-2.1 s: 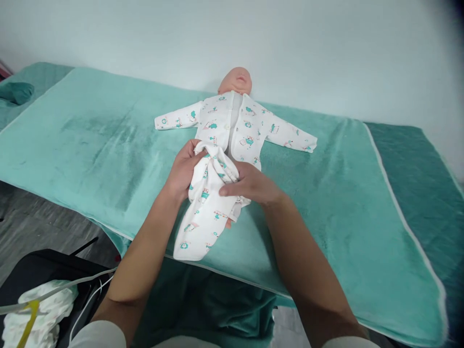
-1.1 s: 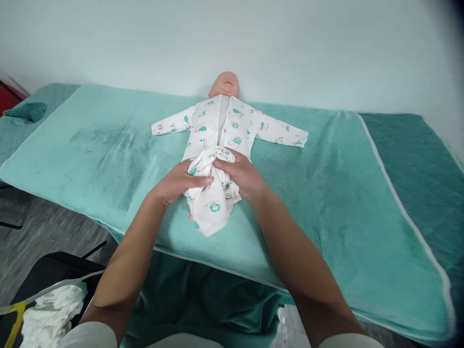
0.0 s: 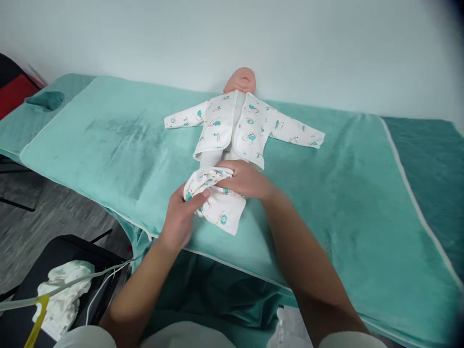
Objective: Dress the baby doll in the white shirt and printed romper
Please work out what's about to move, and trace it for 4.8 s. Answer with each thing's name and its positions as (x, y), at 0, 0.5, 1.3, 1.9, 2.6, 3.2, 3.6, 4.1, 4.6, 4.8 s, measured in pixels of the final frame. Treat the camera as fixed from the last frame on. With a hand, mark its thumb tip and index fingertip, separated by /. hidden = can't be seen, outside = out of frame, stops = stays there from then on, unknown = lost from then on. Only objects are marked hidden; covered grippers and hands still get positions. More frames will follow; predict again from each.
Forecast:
white printed romper pants: (216, 200) (218, 215) (214, 202) (209, 184) (216, 178) (217, 181) (217, 181) (218, 181) (218, 189) (219, 188)
white long-sleeved baby shirt: (236, 124) (236, 124) (236, 124) (236, 124) (236, 124) (236, 120) (236, 131) (226, 125) stops
left hand: (211, 188)/(212, 183) (199, 218)/(203, 213) (195, 197)/(199, 196) (191, 155)/(193, 166) (190, 146)/(193, 148) (219, 152)/(217, 142) unknown
right hand: (215, 181)/(211, 179) (214, 191)/(214, 188) (217, 183)/(213, 183) (214, 176)/(218, 175) (237, 155)/(235, 158) (236, 152)/(238, 155) (304, 155)/(305, 161) (239, 179)/(243, 180) (242, 183)/(242, 177) (250, 177)/(248, 170)

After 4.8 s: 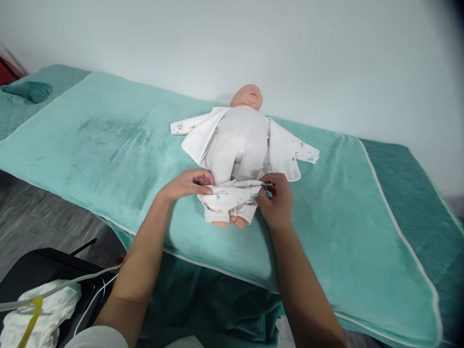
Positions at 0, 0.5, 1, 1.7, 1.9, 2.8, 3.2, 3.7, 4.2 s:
white printed romper pants: (230, 199) (232, 197) (232, 184) (231, 179) (231, 172) (231, 173) (234, 166) (234, 168) (233, 170)
left hand: (214, 192)/(213, 188) (213, 186)/(205, 188) (217, 149)/(212, 154) (221, 140)/(216, 142) (218, 126)/(213, 131) (232, 125)/(232, 125) (229, 113)/(227, 113) (226, 120)/(228, 118) (217, 128)/(219, 128)
right hand: (260, 189)/(260, 182) (266, 184)/(263, 176) (265, 168)/(262, 162) (264, 150)/(265, 153) (263, 138)/(269, 143) (246, 141)/(254, 139) (256, 117)/(261, 128) (259, 125)/(259, 126) (263, 140)/(266, 151)

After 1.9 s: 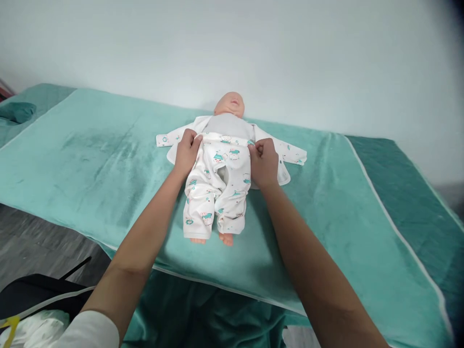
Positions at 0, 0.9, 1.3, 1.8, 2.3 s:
left hand: (202, 137)/(197, 141) (215, 135)/(216, 135) (212, 122)/(211, 122) (210, 129)/(212, 128) (202, 138)/(204, 137)
right hand: (247, 145)/(253, 150) (230, 150)/(238, 147) (238, 125)/(245, 135) (242, 132)/(243, 133) (248, 147)/(252, 158)

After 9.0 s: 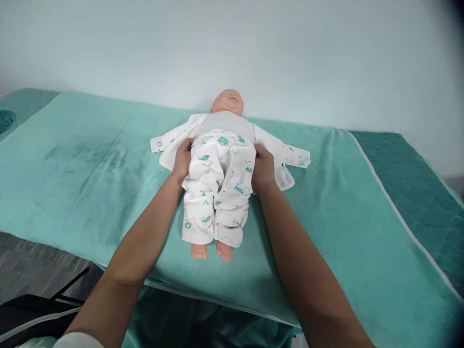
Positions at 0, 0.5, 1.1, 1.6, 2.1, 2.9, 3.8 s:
left hand: (204, 146)/(200, 146) (193, 144)/(191, 138) (208, 142)/(208, 137) (209, 131)/(203, 136) (212, 115)/(202, 120) (206, 117)/(202, 121) (202, 126)/(213, 123)
right hand: (240, 149)/(242, 152) (252, 145)/(251, 144) (236, 148)/(241, 148) (231, 141)/(242, 143) (234, 122)/(241, 126) (234, 120)/(238, 125) (238, 127)/(228, 124)

